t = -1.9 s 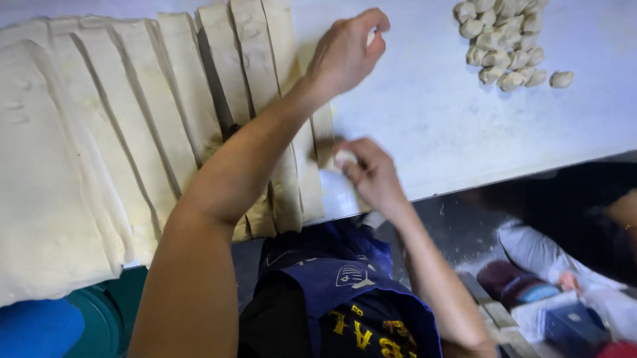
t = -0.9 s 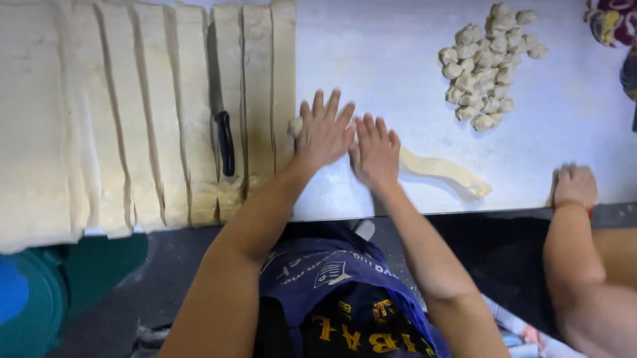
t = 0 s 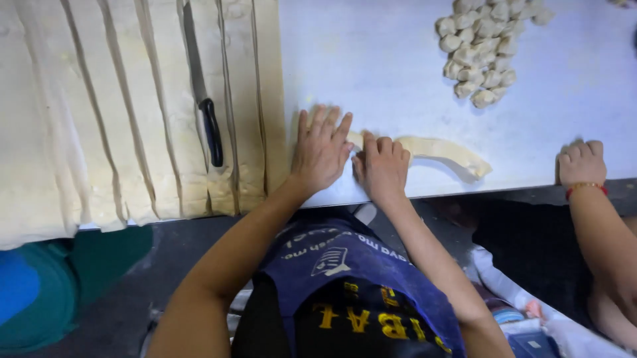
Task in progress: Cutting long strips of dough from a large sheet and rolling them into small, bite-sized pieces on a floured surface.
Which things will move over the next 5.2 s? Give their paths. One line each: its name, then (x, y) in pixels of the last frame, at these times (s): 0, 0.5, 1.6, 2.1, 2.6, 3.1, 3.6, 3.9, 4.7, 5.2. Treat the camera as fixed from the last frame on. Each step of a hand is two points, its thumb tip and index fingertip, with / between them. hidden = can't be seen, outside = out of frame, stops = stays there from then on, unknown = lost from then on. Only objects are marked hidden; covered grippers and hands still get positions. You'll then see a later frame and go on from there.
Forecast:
long dough strip: (396, 146) (385, 137) (370, 149) (306, 155) (303, 166) (295, 162) (315, 180) (314, 179) (308, 175) (313, 166)
right hand: (354, 163)/(365, 139) (352, 133)/(369, 119) (447, 151)/(442, 152) (373, 160)/(373, 135) (372, 163)/(386, 141) (367, 112)/(370, 95) (408, 187)/(407, 168) (404, 199)/(415, 173) (406, 177)/(412, 154) (417, 166)/(421, 142)

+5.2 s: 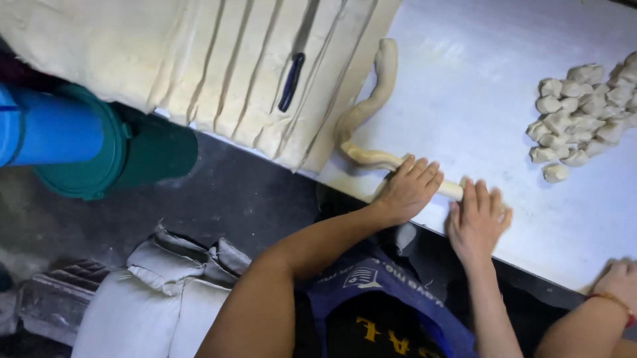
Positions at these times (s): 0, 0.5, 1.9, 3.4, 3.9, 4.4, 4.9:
long dough strip: (360, 155) (356, 154) (345, 147) (342, 141) (339, 141) (337, 145) (345, 138)
left hand: (436, 186)/(441, 174) (418, 222)/(433, 190) (431, 189)/(433, 179) (444, 173)/(443, 161) (425, 197)/(433, 182) (424, 200)/(436, 171) (444, 188)/(440, 183)
right hand: (458, 203)/(474, 183) (451, 214)/(472, 199) (489, 174)/(504, 168) (421, 216)/(421, 209) (450, 172)/(442, 185) (474, 182)/(484, 177) (454, 183)/(444, 193)

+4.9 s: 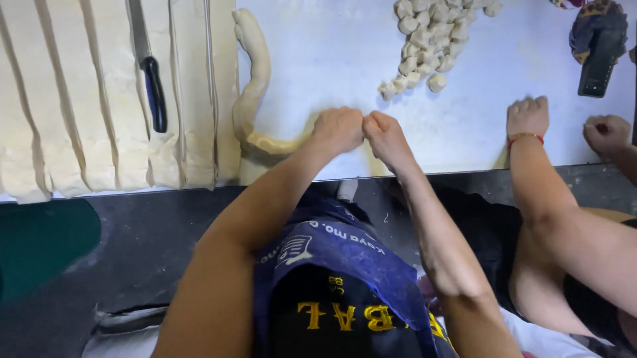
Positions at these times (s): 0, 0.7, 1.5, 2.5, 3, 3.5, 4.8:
long dough strip: (245, 129) (242, 131) (245, 122) (416, 168) (491, 189) (226, 107) (259, 131)
small dough piece: (370, 124) (367, 53) stops
left hand: (358, 135)/(353, 132) (339, 145)/(338, 140) (330, 147)/(325, 128) unknown
right hand: (364, 128)/(360, 141) (342, 118)/(343, 131) (334, 117)/(334, 130) unknown

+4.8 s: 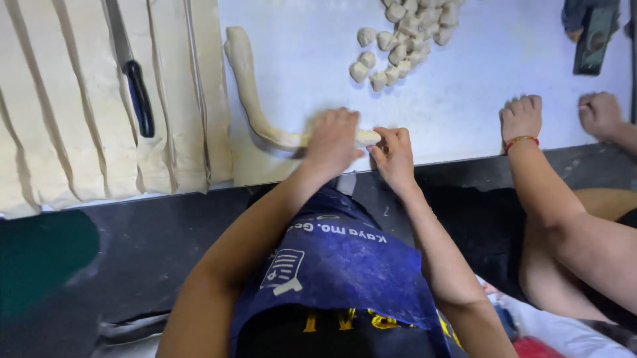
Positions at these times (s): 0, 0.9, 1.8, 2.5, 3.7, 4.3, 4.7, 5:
long dough strip: (263, 127) (267, 125) (251, 116) (250, 105) stops
small dough piece: hidden (363, 176) (415, 84) stops
small dough piece: hidden hidden hidden hidden (277, 161) (406, 101) stops
small dough piece: hidden hidden hidden hidden hidden (323, 128) (235, 171) (390, 82)
left hand: (353, 149)/(350, 115) (362, 124)/(355, 123) (352, 152)/(348, 143) (331, 136)/(333, 123) (339, 122)/(334, 124) (314, 138)/(323, 114) (337, 110)/(327, 115) (314, 129)/(316, 118)
right hand: (369, 149)/(378, 130) (372, 152)/(368, 161) (365, 122)/(360, 140) (366, 109)/(364, 117) (282, 130)/(279, 137) (334, 116)/(328, 130) (211, 166)/(210, 164) (346, 111)/(347, 116)

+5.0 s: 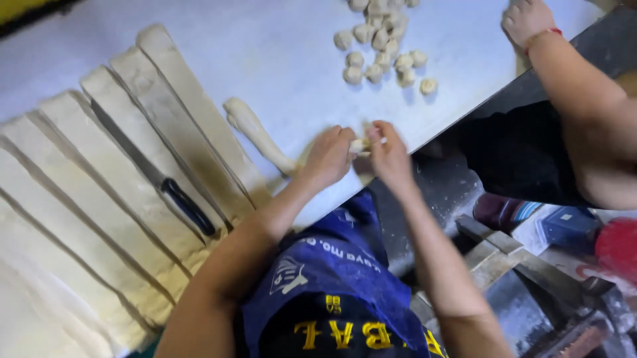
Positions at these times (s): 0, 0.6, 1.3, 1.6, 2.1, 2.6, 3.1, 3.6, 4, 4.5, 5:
long dough strip: (283, 162) (279, 157) (277, 156) (280, 158) (275, 155) (272, 150) (268, 150) (268, 145) (262, 136) (319, 149) (311, 153)
small dough piece: hidden hidden (352, 212) (385, 87) hidden hidden hidden hidden hidden hidden hidden
left hand: (351, 152)/(348, 141) (361, 145)/(350, 123) (351, 134)/(345, 131) (329, 153)/(329, 141) (339, 135)/(335, 134) (321, 158)/(318, 144) (331, 143)/(322, 117) (326, 148)/(322, 139) (316, 171)/(323, 119) (335, 164)/(326, 136) (341, 162)/(341, 138)
right hand: (377, 125)/(377, 126) (364, 158)/(366, 158) (343, 180)/(346, 178) (373, 124)/(373, 118) (346, 164)/(339, 166) (329, 133)/(327, 145) (350, 124)/(353, 95) (328, 123)/(326, 130) (340, 121)/(359, 82) (356, 158)/(360, 133) (351, 134)/(348, 141)

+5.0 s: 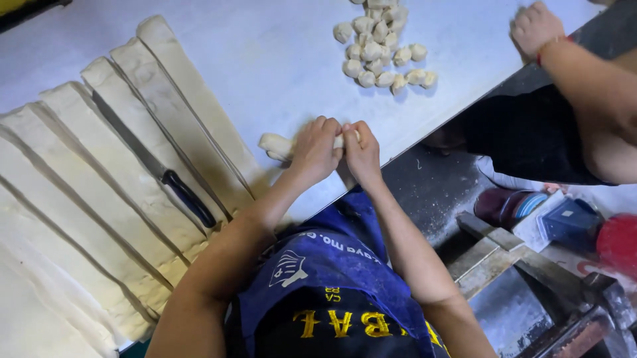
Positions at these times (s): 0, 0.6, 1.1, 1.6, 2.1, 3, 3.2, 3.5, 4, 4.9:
long dough strip: (309, 145) (296, 144) (296, 146) (295, 144) (292, 143) (298, 133) (296, 100) (299, 128) (295, 116) (314, 126)
left hand: (338, 154)/(338, 131) (358, 135)/(344, 108) (334, 149)/(331, 132) (330, 124)/(328, 111) (332, 143)/(326, 134) (318, 133)/(314, 131) (316, 106)/(305, 102) (300, 136)/(293, 122) (309, 114)/(307, 119) (324, 129)/(318, 126)
right hand: (347, 126)/(345, 134) (369, 221)/(360, 227) (337, 120)/(338, 135) (345, 124)/(353, 112) (330, 114)/(332, 126) (317, 110)/(320, 121) (306, 192)/(302, 187) (338, 90)/(337, 92) (304, 148)/(307, 154) (321, 104)/(327, 118)

